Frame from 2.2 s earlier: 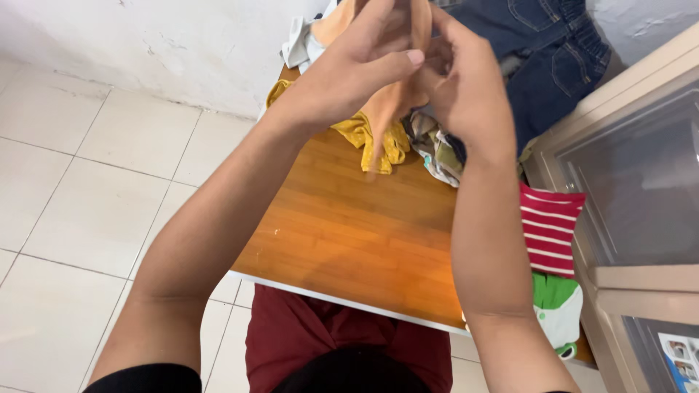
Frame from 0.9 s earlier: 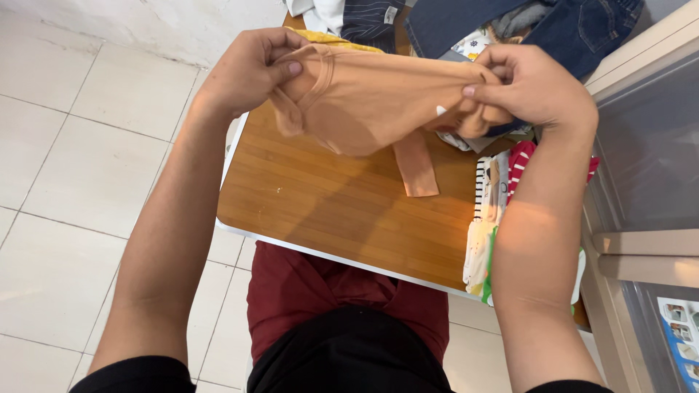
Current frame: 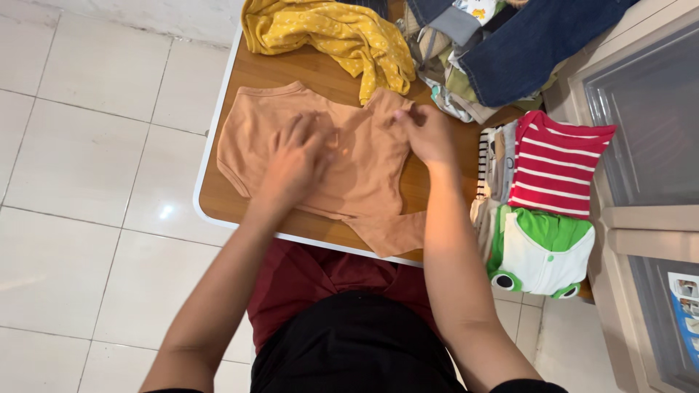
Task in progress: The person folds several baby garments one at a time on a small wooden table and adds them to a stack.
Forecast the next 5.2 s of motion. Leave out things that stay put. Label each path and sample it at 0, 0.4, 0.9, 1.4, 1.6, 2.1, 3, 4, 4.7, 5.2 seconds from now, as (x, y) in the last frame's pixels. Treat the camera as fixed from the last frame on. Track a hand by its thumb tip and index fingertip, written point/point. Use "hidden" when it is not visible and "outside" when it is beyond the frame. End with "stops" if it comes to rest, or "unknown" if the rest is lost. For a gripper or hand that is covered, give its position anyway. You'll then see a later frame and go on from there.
orange fox-face baby bodysuit: (333, 155) (338, 158) (332, 163) (320, 159) (320, 165) (328, 174) (329, 180) (327, 178) (323, 168) (327, 174)
left hand: (326, 156)/(332, 132) (345, 172)/(344, 138) (368, 158)/(373, 126) (385, 175)/(387, 141) (358, 160)/(363, 136) (300, 159)/(295, 140) (283, 136)/(292, 133) (270, 129)/(271, 123) (369, 170)/(375, 166) (292, 127)/(282, 115)
right hand: (401, 110)/(412, 107) (420, 99)/(433, 115) (398, 202)/(413, 187) (379, 255)/(375, 247) (367, 176)/(375, 139) (385, 174)/(398, 161) (406, 157)/(409, 146) (415, 192)/(411, 187) (430, 176)/(417, 169) (413, 143)/(417, 142)

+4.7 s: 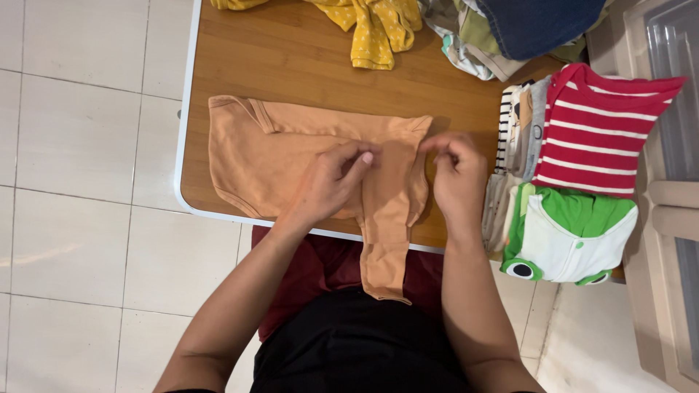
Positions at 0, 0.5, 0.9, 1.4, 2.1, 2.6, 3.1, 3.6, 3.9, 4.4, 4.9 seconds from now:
orange fox-face baby bodysuit: (317, 155) (323, 159) (335, 157) (326, 156) (326, 154) (324, 154) (326, 159) (321, 157) (321, 155) (333, 160) (331, 150)
left hand: (370, 157)/(376, 150) (276, 108)/(263, 94) (339, 134)/(336, 106) (300, 130)/(286, 98) (391, 214)/(392, 204) (389, 216)/(384, 200) (335, 138)/(319, 123) (309, 107)/(296, 95) (309, 111)/(296, 100) (342, 140)/(333, 100) (325, 121)/(313, 81)
right hand: (442, 155)/(426, 148) (422, 115)/(426, 113) (366, 140)/(366, 108) (386, 137)/(381, 105) (426, 149)/(410, 123) (423, 146)/(412, 124) (407, 136)/(405, 122) (397, 118)/(401, 108) (394, 116)/(401, 110) (349, 144)/(352, 119) (350, 152)/(352, 109)

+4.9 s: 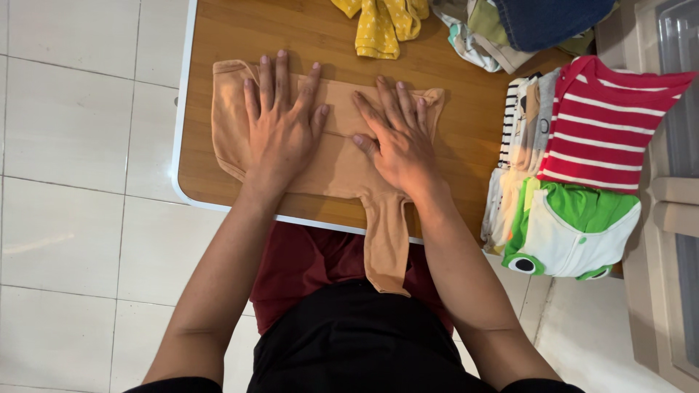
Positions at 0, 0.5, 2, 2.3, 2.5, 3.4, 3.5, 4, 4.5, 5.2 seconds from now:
orange fox-face baby bodysuit: (333, 136) (325, 139) (327, 128) (327, 126) (327, 122) (323, 124) stops
left hand: (327, 107)/(316, 63) (302, 207)/(300, 181) (277, 153)/(274, 143) (277, 135)/(270, 126) (279, 130)/(272, 122) (218, 110)/(225, 107) (221, 119)/(221, 113) (227, 164)/(226, 148) (271, 130)/(258, 104) (385, 177)/(395, 134)
right hand: (353, 139)/(355, 94) (366, 214)/(377, 189) (450, 162)/(442, 151) (443, 129)/(465, 93) (414, 150)/(434, 132) (381, 169)/(389, 145) (381, 169)/(389, 144) (382, 162)/(394, 128) (378, 161)/(387, 127) (416, 162)/(424, 142)

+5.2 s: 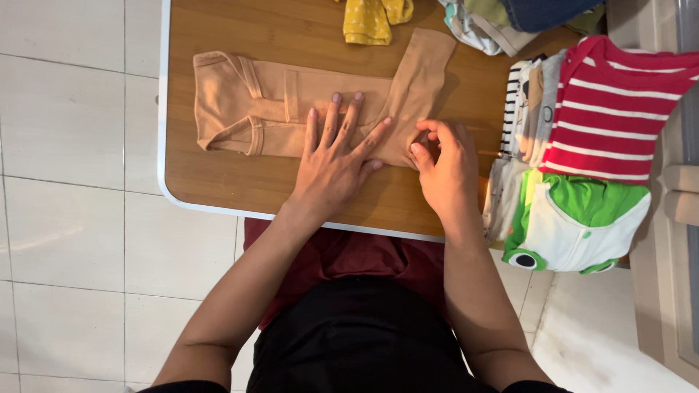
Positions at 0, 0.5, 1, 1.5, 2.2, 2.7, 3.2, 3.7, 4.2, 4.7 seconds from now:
orange fox-face baby bodysuit: (311, 109) (315, 109) (316, 107) (316, 104) (324, 112) (322, 112) (319, 108) (314, 111) (331, 113) (298, 116)
left hand: (381, 163)/(390, 117) (385, 165)/(395, 122) (379, 143)/(385, 113) (430, 53)/(423, 21) (310, 91)/(324, 91) (312, 121)/(311, 100) (393, 107)/(392, 102) (385, 110)/(385, 97) (327, 120)/(323, 86) (243, 139)/(188, 117)
right hand: (413, 147)/(421, 126) (412, 153)/(421, 137) (403, 145)/(431, 114) (402, 138)/(436, 104) (407, 142)/(400, 136) (400, 158)/(393, 138) (400, 165)/(410, 150) (408, 158)/(411, 143) (357, 140)/(365, 100) (318, 106)/(312, 79)

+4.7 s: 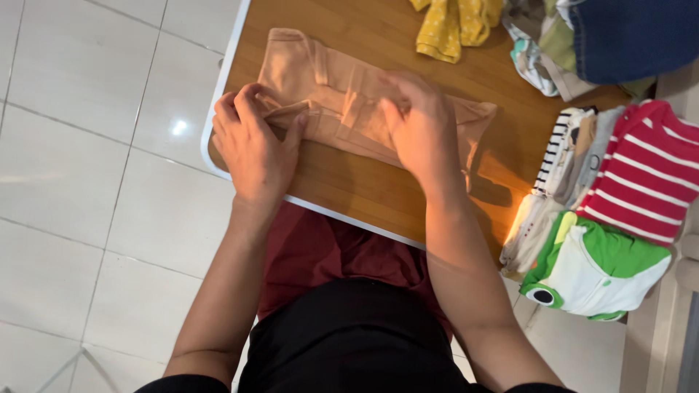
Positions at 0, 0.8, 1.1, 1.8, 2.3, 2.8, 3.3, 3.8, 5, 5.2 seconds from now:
orange fox-face baby bodysuit: (360, 109) (358, 116) (374, 118) (387, 122) (398, 117) (418, 127) (400, 128) (412, 127) (435, 149) (444, 155)
left hand: (301, 118)/(257, 83) (293, 123)/(278, 107) (330, 142)/(338, 134) (356, 140)/(358, 116) (371, 146)/(370, 105) (404, 164)/(412, 125) (383, 93)/(395, 61) (381, 103)/(395, 65) (439, 101)/(429, 90) (434, 116)/(434, 97)
right hand: (384, 104)/(385, 78) (317, 50)/(314, 43) (370, 55)/(353, 55) (362, 60)/(363, 53) (384, 65)/(382, 44) (415, 84)/(416, 65) (392, 129)/(404, 102) (373, 157)/(400, 108) (476, 133)/(486, 128) (487, 153)/(510, 134)

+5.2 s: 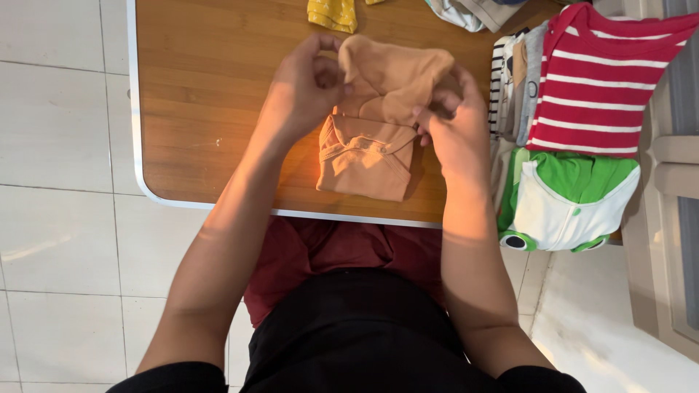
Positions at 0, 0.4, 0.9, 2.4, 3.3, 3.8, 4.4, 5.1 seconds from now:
orange fox-face baby bodysuit: (374, 122) (367, 156) (365, 162) (361, 165) (366, 167) (366, 177) (391, 107) (618, 96)
left hand: (349, 86)/(342, 67) (319, 167)/(339, 157) (341, 144)/(330, 127) (357, 152)/(356, 115) (345, 141)/(328, 138) (338, 144)/(335, 138) (361, 152)/(359, 109) (591, 75)/(576, 51)
right hand: (416, 107)/(434, 80) (409, 172)/(405, 162) (394, 177)/(395, 158) (370, 162)/(366, 130) (387, 162)/(400, 123) (365, 158)/(365, 138) (423, 118)/(428, 84) (645, 114)/outside

